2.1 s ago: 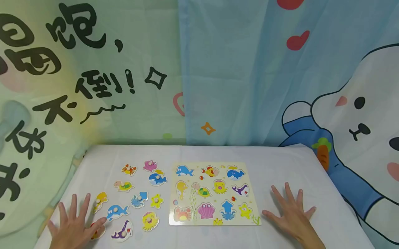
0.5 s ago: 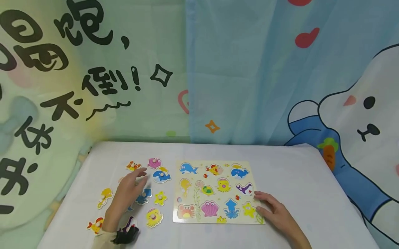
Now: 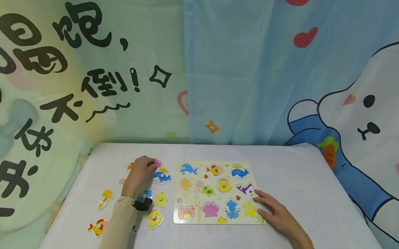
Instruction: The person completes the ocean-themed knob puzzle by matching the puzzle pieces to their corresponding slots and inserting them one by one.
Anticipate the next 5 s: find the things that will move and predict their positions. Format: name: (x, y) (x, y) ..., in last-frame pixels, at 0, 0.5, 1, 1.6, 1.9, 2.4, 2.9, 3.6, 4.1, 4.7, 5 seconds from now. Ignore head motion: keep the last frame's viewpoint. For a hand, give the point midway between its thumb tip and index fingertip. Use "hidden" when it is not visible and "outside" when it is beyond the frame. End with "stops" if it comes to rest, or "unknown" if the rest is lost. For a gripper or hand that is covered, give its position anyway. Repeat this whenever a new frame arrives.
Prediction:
pink shell puzzle piece: (156, 164) (156, 164) (156, 164) (174, 169) (193, 179) (213, 209) stops
left hand: (166, 162) (165, 162) (165, 161) (182, 167) (201, 177) (219, 205) (219, 207) (219, 206) (220, 204) (196, 214) (175, 229)

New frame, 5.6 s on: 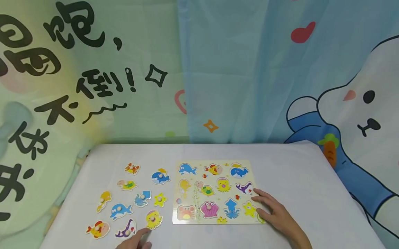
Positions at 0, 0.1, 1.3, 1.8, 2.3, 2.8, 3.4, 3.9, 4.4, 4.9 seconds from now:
green turtle puzzle piece: (127, 185) (127, 185) (129, 185) (129, 186) (129, 185) (130, 182) (135, 181) (149, 182) (168, 184) (188, 190)

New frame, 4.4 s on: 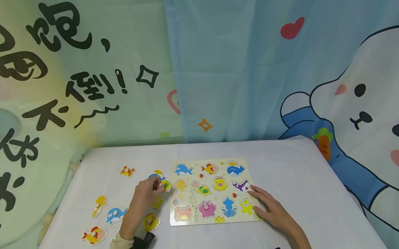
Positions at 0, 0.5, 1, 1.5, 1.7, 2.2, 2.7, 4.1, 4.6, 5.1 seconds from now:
green turtle puzzle piece: (164, 185) (185, 191) (204, 190) (204, 189) (204, 189) (204, 190) hidden (201, 189) stops
left hand: (172, 184) (192, 188) (212, 186) (213, 186) (214, 186) (214, 187) (220, 181) (129, 219) (137, 231) (139, 231)

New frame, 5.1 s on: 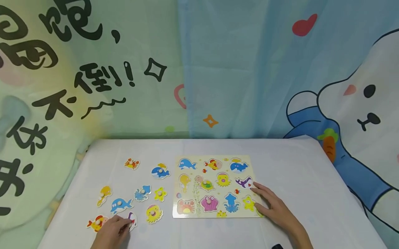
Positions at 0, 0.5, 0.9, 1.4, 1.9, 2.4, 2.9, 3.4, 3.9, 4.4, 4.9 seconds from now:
purple shark puzzle piece: (128, 223) (128, 222) (128, 223) (129, 221) (153, 206) (209, 204) (238, 188) (246, 184) stops
left hand: (143, 223) (144, 223) (144, 223) (144, 222) (167, 207) (217, 201) (245, 188) (253, 182) stops

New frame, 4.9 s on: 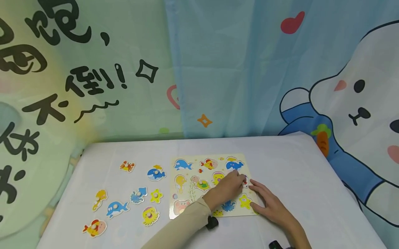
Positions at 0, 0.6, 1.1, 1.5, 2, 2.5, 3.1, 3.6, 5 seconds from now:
yellow starfish puzzle piece: (156, 196) (156, 196) (156, 196) (156, 196) (156, 196) (156, 196) (157, 195) (157, 196) (192, 205)
left hand: (251, 180) (251, 181) (251, 178) (238, 179) (170, 184) (153, 189) (169, 193) (168, 193) (198, 201)

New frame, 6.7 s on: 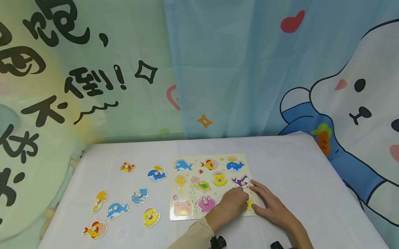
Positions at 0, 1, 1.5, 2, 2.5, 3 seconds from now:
left hand: (253, 199) (247, 205) (225, 203) (201, 197) (168, 205) (113, 220)

